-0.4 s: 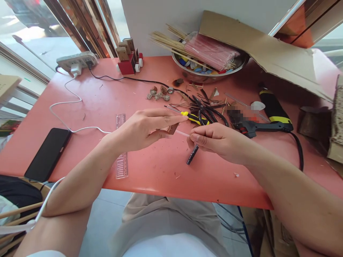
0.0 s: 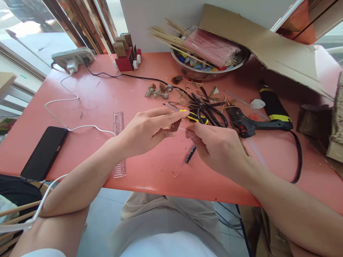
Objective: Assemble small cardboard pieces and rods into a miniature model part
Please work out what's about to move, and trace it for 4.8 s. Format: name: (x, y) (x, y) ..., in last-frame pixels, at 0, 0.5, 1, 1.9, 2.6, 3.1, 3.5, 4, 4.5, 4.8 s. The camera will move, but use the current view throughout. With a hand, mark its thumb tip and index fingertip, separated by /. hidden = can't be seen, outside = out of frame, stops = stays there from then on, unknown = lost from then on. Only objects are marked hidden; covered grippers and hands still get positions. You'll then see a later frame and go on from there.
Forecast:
thin translucent pink straw: (184, 130) (179, 133) (180, 128) (179, 132) hidden hidden hidden (177, 133) hidden hidden
small folded cardboard strip with holes: (175, 126) (169, 133) (169, 129) (181, 129) (187, 130) (187, 139) (186, 132) (185, 128) stops
left hand: (171, 127)/(193, 118) (174, 134)/(190, 122) (186, 137)/(178, 123) (184, 137)/(189, 129) (185, 134)/(194, 128) (181, 137)/(191, 133) (181, 133)/(195, 128) (188, 135)/(191, 127) (186, 133)/(191, 128) (187, 136)/(192, 127)
right hand: (192, 131)/(184, 139) (181, 133)/(187, 148) (184, 129)/(180, 137) (180, 131)/(179, 145) (190, 131)/(183, 136) (178, 137)/(186, 154) (179, 131)/(179, 143) (187, 130)/(185, 139) (186, 129)/(183, 135) (192, 132)/(184, 135)

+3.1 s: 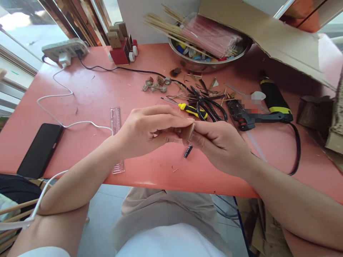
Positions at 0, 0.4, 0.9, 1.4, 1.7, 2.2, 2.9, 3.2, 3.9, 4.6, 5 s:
thin translucent pink straw: hidden hidden (175, 127) hidden hidden hidden hidden hidden hidden (166, 94) (153, 90)
small folded cardboard strip with holes: (186, 133) (184, 126) (183, 122) (184, 121) (185, 122) (186, 130) (185, 129) (185, 130) (186, 122) (178, 134) (183, 132)
left hand: (179, 131)/(190, 126) (180, 126)/(194, 122) (187, 129)/(189, 120) (185, 127)/(189, 121) (185, 130)/(191, 121) (183, 130)/(187, 126) (181, 130)/(189, 125) (180, 131)/(191, 126) (181, 123)/(184, 119) (171, 117)/(174, 123) (176, 116)/(174, 125)
right hand: (176, 131)/(185, 148) (177, 125)/(178, 137) (185, 123)/(184, 134) (185, 122)/(182, 130) (191, 126)/(182, 129) (176, 127)/(190, 142) (182, 129)/(184, 142) (175, 129)/(188, 142) (186, 123)/(189, 130) (180, 120)/(185, 130) (187, 122)/(194, 127)

